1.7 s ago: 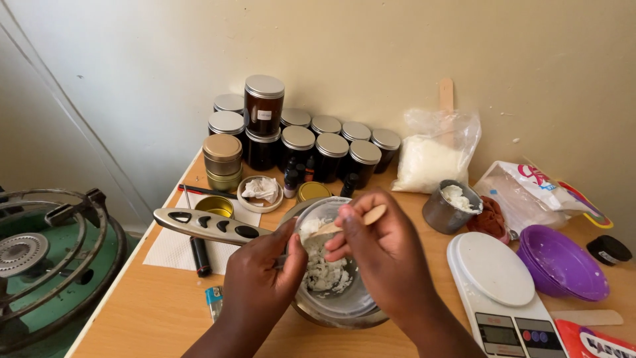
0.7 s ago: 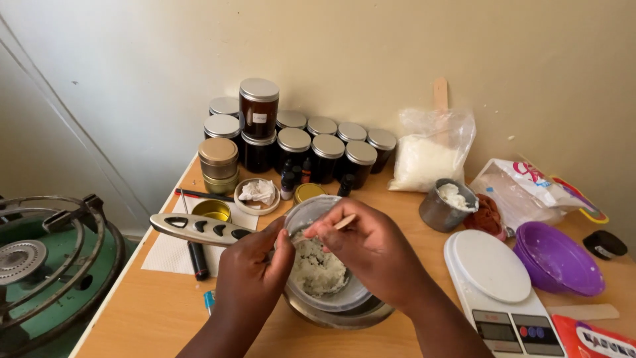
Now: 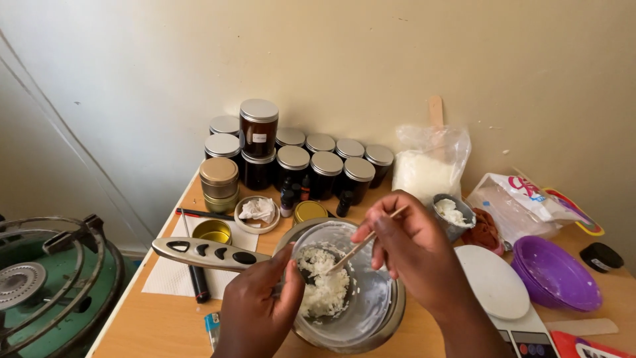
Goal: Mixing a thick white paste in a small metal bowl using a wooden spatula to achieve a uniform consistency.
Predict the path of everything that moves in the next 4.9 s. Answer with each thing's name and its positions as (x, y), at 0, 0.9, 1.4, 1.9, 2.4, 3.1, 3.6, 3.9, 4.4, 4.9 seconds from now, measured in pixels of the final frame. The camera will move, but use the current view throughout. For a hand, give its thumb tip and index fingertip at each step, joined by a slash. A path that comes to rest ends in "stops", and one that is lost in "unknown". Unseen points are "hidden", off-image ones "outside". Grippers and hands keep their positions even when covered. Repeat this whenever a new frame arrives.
wooden spatula: (364, 242) (366, 269) (366, 269) (366, 269) (366, 269) (358, 266) (342, 264) (326, 261) (335, 249) (331, 252)
red plastic packet: (594, 348) hidden hidden hidden hidden hidden hidden hidden outside outside

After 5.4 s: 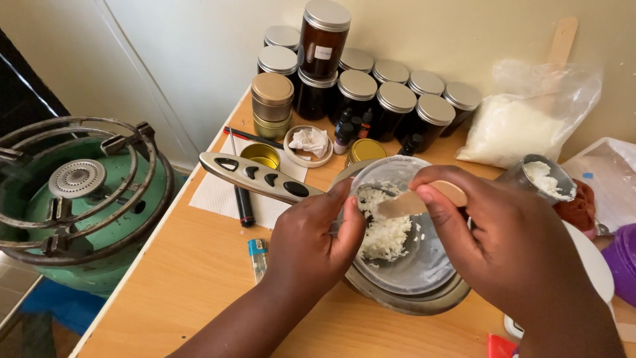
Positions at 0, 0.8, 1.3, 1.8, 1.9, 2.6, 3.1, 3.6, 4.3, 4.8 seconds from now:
wooden spatula: (420, 202) (410, 232) (432, 232) (420, 227) (417, 224) (400, 214) (418, 238) (418, 224) (409, 215) (460, 214)
left hand: (351, 205)/(362, 185) (349, 201)/(359, 180) (355, 206)/(364, 182) (351, 200)/(366, 204) (352, 199)/(368, 201) (354, 207)/(362, 187) (349, 203)/(353, 188) (350, 201)/(362, 200) (352, 207)/(359, 186) (345, 196)/(350, 221)
right hand: (431, 195)/(420, 184) (408, 238)/(399, 231) (447, 232)/(425, 220) (440, 233)/(411, 223) (435, 233)/(404, 220) (406, 219)/(386, 207) (424, 230)/(414, 237) (447, 233)/(405, 215) (420, 208)/(403, 203) (485, 237)/(450, 212)

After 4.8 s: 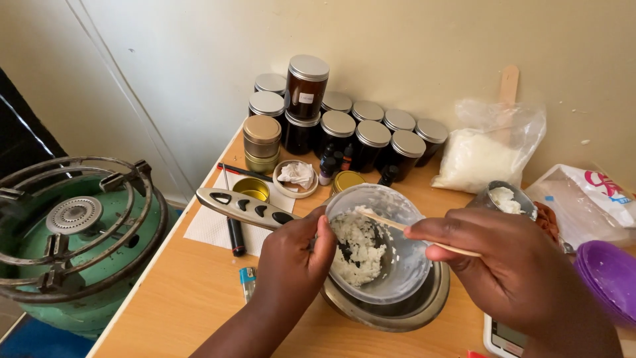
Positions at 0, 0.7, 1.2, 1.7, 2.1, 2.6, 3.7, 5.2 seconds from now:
wooden spatula: (417, 233) (389, 239) (411, 224) (390, 236) (403, 233) (396, 242) (402, 233) (404, 225)
left hand: (325, 222)/(331, 243) (323, 221)/(331, 240) (321, 217)/(321, 251) (320, 216)/(312, 256) (322, 218)/(313, 257) (326, 223)/(321, 256) (336, 227)/(337, 246) (335, 226)/(338, 244)
right hand: (436, 251)/(409, 232) (402, 245)/(379, 237) (428, 232)/(409, 218) (403, 244)/(382, 233) (418, 247)/(393, 236) (406, 242)/(383, 242) (400, 232)/(390, 224) (399, 231)/(388, 221)

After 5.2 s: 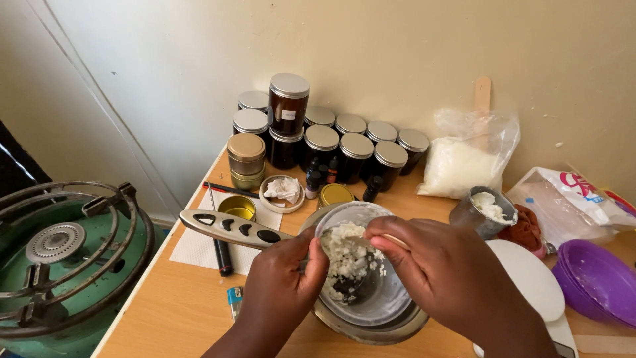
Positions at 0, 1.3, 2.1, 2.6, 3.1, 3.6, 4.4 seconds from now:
wooden spatula: (383, 240) (367, 253) (380, 246) (360, 254) (410, 235) (361, 242) (395, 243)
left hand: (318, 243)/(323, 261) (316, 245)/(322, 253) (315, 245)/(323, 259) (317, 247)/(326, 246) (318, 245)/(323, 240) (317, 244)/(321, 261) (315, 242)/(313, 268)
right hand: (378, 246)/(368, 235) (373, 233)/(369, 243) (347, 263)/(377, 256) (360, 242)/(363, 250) (423, 219)/(413, 226) (363, 229)/(361, 239) (396, 234)/(393, 242)

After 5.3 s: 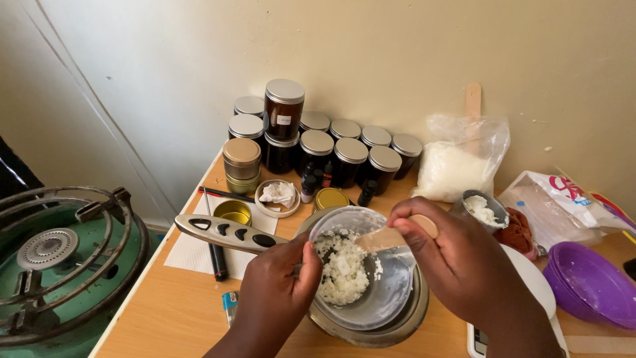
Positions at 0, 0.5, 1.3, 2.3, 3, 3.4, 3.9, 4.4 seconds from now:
wooden spatula: (395, 236) (390, 240) (407, 212) (470, 210) (467, 196) (502, 205) (487, 214) (465, 210)
left hand: (310, 248)/(306, 276) (309, 247)/(305, 274) (320, 256)/(318, 271) (307, 246)/(312, 266) (314, 252)/(322, 265) (306, 245)/(324, 254) (302, 245)/(308, 270) (303, 244)/(300, 275)
right hand: (401, 223)/(394, 227) (379, 257)/(402, 245) (456, 171)/(435, 183) (548, 179)/(525, 194) (529, 160)/(503, 171) (617, 172)/(568, 182) (541, 182)/(506, 197) (511, 187)/(481, 195)

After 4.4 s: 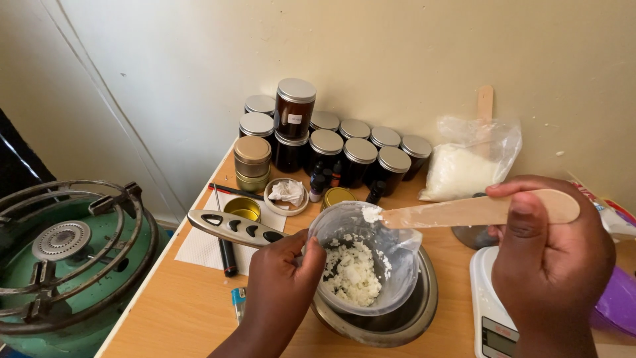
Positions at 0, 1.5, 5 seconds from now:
wooden spatula: (479, 212) (371, 229) (344, 293)
left hand: (314, 242)/(310, 273) (316, 247)/(329, 250) (315, 247)/(324, 266)
right hand: (528, 189)/(495, 197) (365, 210)/(361, 222) unknown

